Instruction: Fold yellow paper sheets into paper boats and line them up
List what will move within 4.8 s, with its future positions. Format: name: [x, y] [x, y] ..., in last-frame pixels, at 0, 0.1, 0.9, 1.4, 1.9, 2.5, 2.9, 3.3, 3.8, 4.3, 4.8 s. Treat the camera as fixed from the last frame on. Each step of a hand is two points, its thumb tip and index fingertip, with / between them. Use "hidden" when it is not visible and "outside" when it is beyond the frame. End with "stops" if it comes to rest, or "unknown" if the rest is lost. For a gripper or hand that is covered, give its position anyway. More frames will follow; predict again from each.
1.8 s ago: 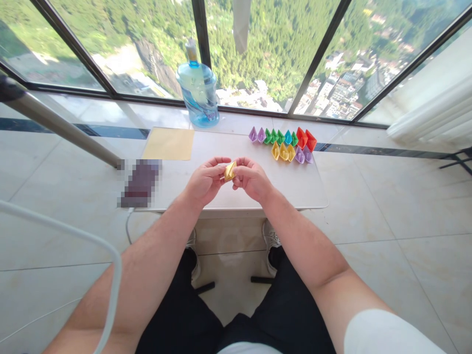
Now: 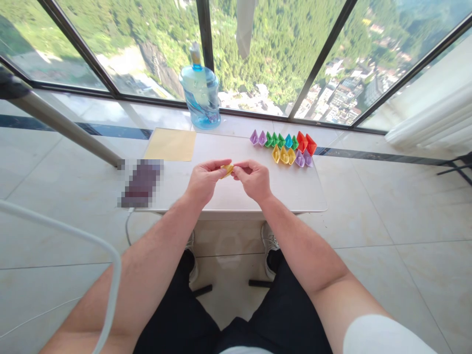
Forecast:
small yellow folded paper boat: [229, 169] [226, 173] [225, 190] [231, 181] [230, 168] [228, 169] [227, 169] [228, 168] [231, 170] stops
left hand: [231, 169]/[229, 162] [232, 170]/[229, 163] [229, 171]/[227, 164] [222, 171]/[223, 167] [234, 169]/[230, 170] [231, 170]/[234, 167] [231, 169]/[233, 168] [230, 168]/[232, 165] [236, 170]/[236, 164] [238, 172]/[231, 173] [237, 168]/[228, 169]
right hand: [232, 168]/[232, 168] [230, 170]/[231, 169] [232, 169]/[234, 170] [229, 186]/[230, 184] [227, 177]/[230, 166] [233, 169]/[231, 171] [235, 173]/[230, 173] [231, 174]/[227, 169] [231, 172]/[231, 165] [230, 169]/[234, 174] [230, 167]/[234, 168]

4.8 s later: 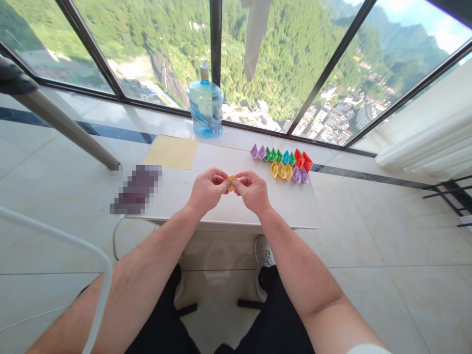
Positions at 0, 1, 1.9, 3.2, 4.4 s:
left hand: [237, 181]/[228, 181] [229, 182]/[230, 185] [230, 182]/[232, 180] [232, 175]/[237, 175] [235, 178]/[236, 173]
right hand: [231, 180]/[234, 180] [232, 184]/[235, 186] [227, 185]/[230, 191] [229, 177]/[230, 181] [228, 179]/[230, 182]

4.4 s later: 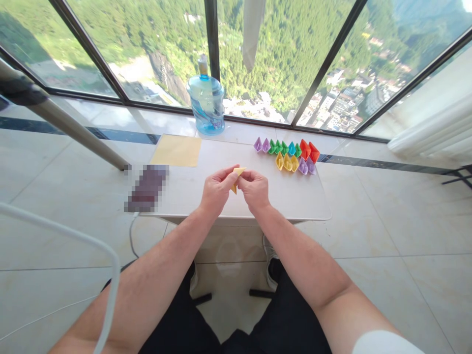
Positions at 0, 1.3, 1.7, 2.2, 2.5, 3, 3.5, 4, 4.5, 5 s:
small yellow folded paper boat: [237, 177] [233, 179] [239, 173] [237, 173] [235, 173] [238, 172] [239, 174] [226, 167] [234, 171] [227, 175]
left hand: [240, 172]/[241, 167] [235, 170]/[235, 171] [239, 171]/[238, 168] [237, 170]/[236, 171] [235, 169]/[235, 171] [236, 171]/[237, 175] [241, 173]/[238, 178] [229, 168]/[222, 168] [233, 170]/[226, 170] [239, 176]/[233, 176]
right hand: [233, 173]/[236, 177] [231, 179]/[233, 189] [232, 175]/[234, 178] [232, 175]/[238, 178] [230, 175]/[236, 177] [236, 172]/[239, 174] [239, 173]/[241, 173] [232, 176]/[234, 174] [238, 174]/[243, 175] [233, 176]/[239, 181]

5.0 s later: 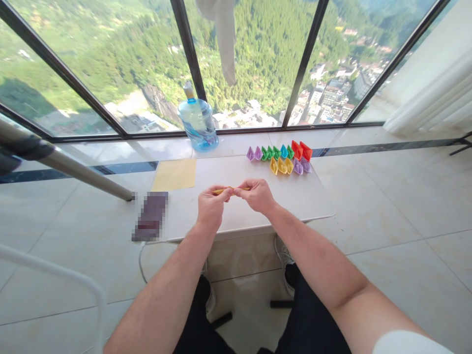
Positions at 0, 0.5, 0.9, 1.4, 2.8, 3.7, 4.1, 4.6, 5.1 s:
small yellow folded paper boat: [223, 191] [231, 187] [230, 185] [229, 186] [231, 189] [223, 187] [244, 172] [266, 167] [266, 166]
left hand: [235, 189]/[229, 190] [226, 184]/[221, 186] [227, 184]/[223, 185] [222, 182]/[219, 186] [238, 192]/[235, 187] [219, 178]/[221, 178] [225, 180]/[226, 180] [231, 186]/[231, 186] [232, 187]/[231, 187]
right hand: [229, 191]/[236, 194] [237, 186]/[241, 189] [239, 185]/[241, 180] [239, 186]/[239, 189] [236, 193]/[239, 198] [233, 199]/[231, 193] [249, 185]/[248, 189] [268, 177]/[267, 180] [268, 175]/[267, 178]

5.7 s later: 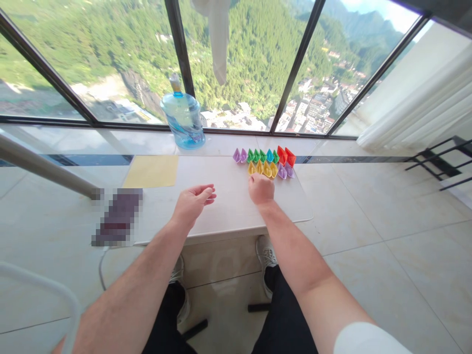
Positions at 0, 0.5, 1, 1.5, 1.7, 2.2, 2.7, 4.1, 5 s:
yellow paper sheet: [152, 171] [152, 171] [149, 173] [161, 167] [169, 166] [218, 194] [226, 186] [223, 182] [222, 182]
left hand: [214, 189]/[214, 188] [188, 193]/[193, 189] [175, 196]/[170, 182] [171, 188]/[163, 174] [160, 179]/[137, 165] [206, 193]/[206, 189] [216, 192]/[212, 188] [201, 182]/[192, 182] [200, 183]/[192, 180]
right hand: [249, 179]/[249, 181] [197, 192]/[197, 194] [172, 183]/[168, 182] [179, 166]/[180, 169] [185, 161]/[193, 165] [232, 180]/[239, 187] [240, 187]/[244, 190] [235, 184]/[235, 184] [234, 186]/[236, 186]

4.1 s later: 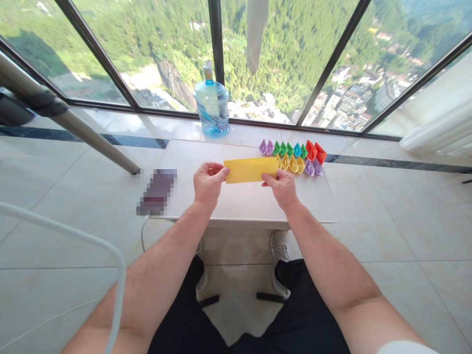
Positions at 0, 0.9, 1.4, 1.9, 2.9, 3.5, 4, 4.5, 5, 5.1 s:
yellow paper sheet: [251, 170] [250, 171] [249, 171] [249, 172] [254, 188] [254, 190] [250, 192] [247, 190] [253, 187] [252, 188]
left hand: [230, 168]/[222, 168] [229, 169]/[221, 166] [229, 168]/[221, 166] [228, 169]/[221, 166] [250, 178]/[245, 171] [245, 168]/[240, 174] [238, 165]/[234, 169] [247, 170]/[243, 174] [245, 167]/[239, 176] [246, 167]/[244, 177]
right hand: [262, 174]/[261, 174] [261, 176]/[261, 177] [261, 176]/[261, 177] [259, 176]/[260, 176] [250, 177]/[252, 183] [253, 168]/[258, 174] [250, 168]/[255, 175] [252, 168]/[257, 176] [257, 164]/[262, 173] [257, 165]/[262, 173]

